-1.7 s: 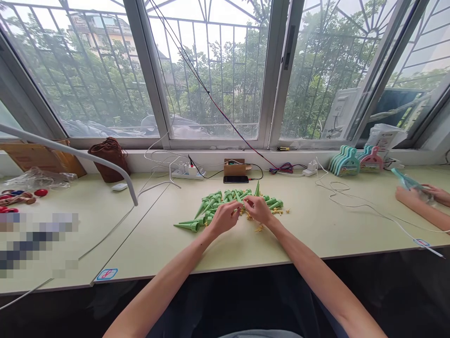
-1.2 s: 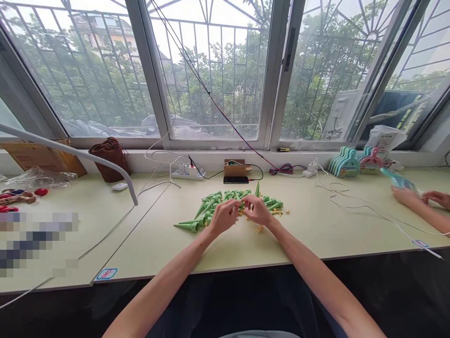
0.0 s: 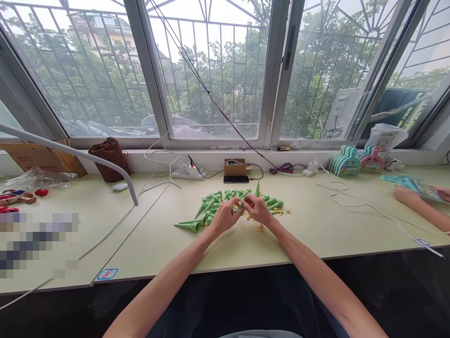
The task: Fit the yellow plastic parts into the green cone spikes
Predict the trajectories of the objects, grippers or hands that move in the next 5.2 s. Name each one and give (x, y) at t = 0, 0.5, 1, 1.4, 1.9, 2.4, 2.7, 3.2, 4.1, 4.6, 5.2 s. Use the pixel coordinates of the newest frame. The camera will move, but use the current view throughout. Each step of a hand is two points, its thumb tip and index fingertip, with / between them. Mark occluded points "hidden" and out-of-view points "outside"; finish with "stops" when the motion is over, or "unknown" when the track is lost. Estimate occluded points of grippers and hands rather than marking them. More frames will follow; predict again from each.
green cone spike: (240, 205) (239, 207) (239, 210) (239, 212) (239, 215) stops
left hand: (242, 209)/(242, 205) (242, 213)/(243, 208) (242, 216)/(238, 216) (241, 218)/(241, 218) (245, 219)/(243, 212) (230, 195)/(235, 205) (229, 195)/(235, 204) (231, 196)/(235, 205) (234, 198)/(238, 206) (237, 205)/(239, 206) (236, 206)/(238, 208)
right hand: (242, 202)/(247, 208) (242, 202)/(248, 210) (244, 206)/(243, 208) (244, 213)/(242, 212) (246, 205)/(244, 205) (247, 207)/(245, 208) (246, 209)/(244, 206) (247, 208)/(246, 210) (247, 202)/(248, 207) stops

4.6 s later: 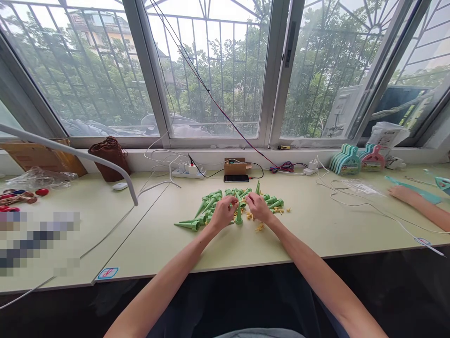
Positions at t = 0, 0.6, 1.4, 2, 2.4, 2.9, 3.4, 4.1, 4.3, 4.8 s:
green cone spike: (239, 216) (239, 216) (239, 216) (239, 216) (239, 216) (239, 212) (239, 210) (236, 206) (233, 202) (230, 202)
left hand: (237, 204)/(239, 205) (236, 205)/(238, 207) (236, 204)/(240, 206) (237, 204)/(240, 205) (236, 198)/(241, 202) (244, 215)/(246, 209) (242, 218)/(246, 211) (240, 211)/(240, 202) (238, 207)/(237, 200) (235, 204)/(234, 198)
right hand: (246, 197)/(249, 204) (244, 199)/(245, 204) (241, 202)/(238, 204) (241, 202)/(241, 205) (245, 198)/(245, 202) (245, 198)/(245, 203) (245, 199)/(245, 204) (244, 200)/(245, 204) (243, 200)/(245, 204) (241, 204)/(243, 208)

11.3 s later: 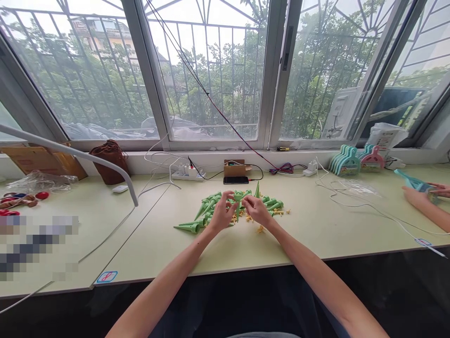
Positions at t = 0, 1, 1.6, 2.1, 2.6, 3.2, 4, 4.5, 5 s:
green cone spike: (238, 207) (236, 202) (237, 204) (238, 201) (237, 199) (238, 200) (238, 199) (237, 197) (236, 201)

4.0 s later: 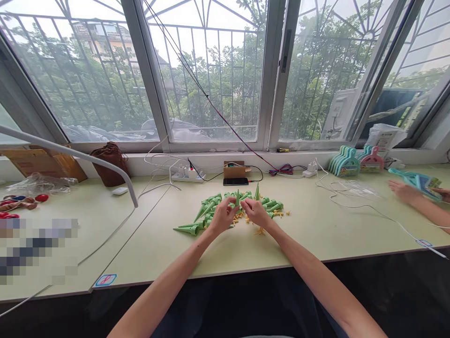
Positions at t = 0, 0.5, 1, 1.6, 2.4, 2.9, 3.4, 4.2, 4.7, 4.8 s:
left hand: (239, 207)/(238, 204) (236, 203)/(234, 201) (235, 199)/(236, 203) (238, 203)/(237, 202) (240, 210)/(238, 199) (239, 208)/(237, 198) (234, 198)/(234, 206) stops

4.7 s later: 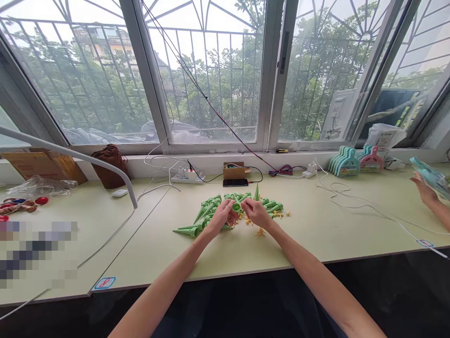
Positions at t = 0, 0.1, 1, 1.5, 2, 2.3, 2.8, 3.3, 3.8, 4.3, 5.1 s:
left hand: (237, 201)/(235, 207) (236, 201)/(236, 207) (239, 207)/(237, 203) (242, 213)/(239, 202) (241, 209)/(235, 198) (234, 200)/(234, 202) (238, 203)/(235, 203) (242, 210)/(236, 202) (243, 211)/(236, 201) (242, 210)/(237, 200) (235, 198)/(237, 204)

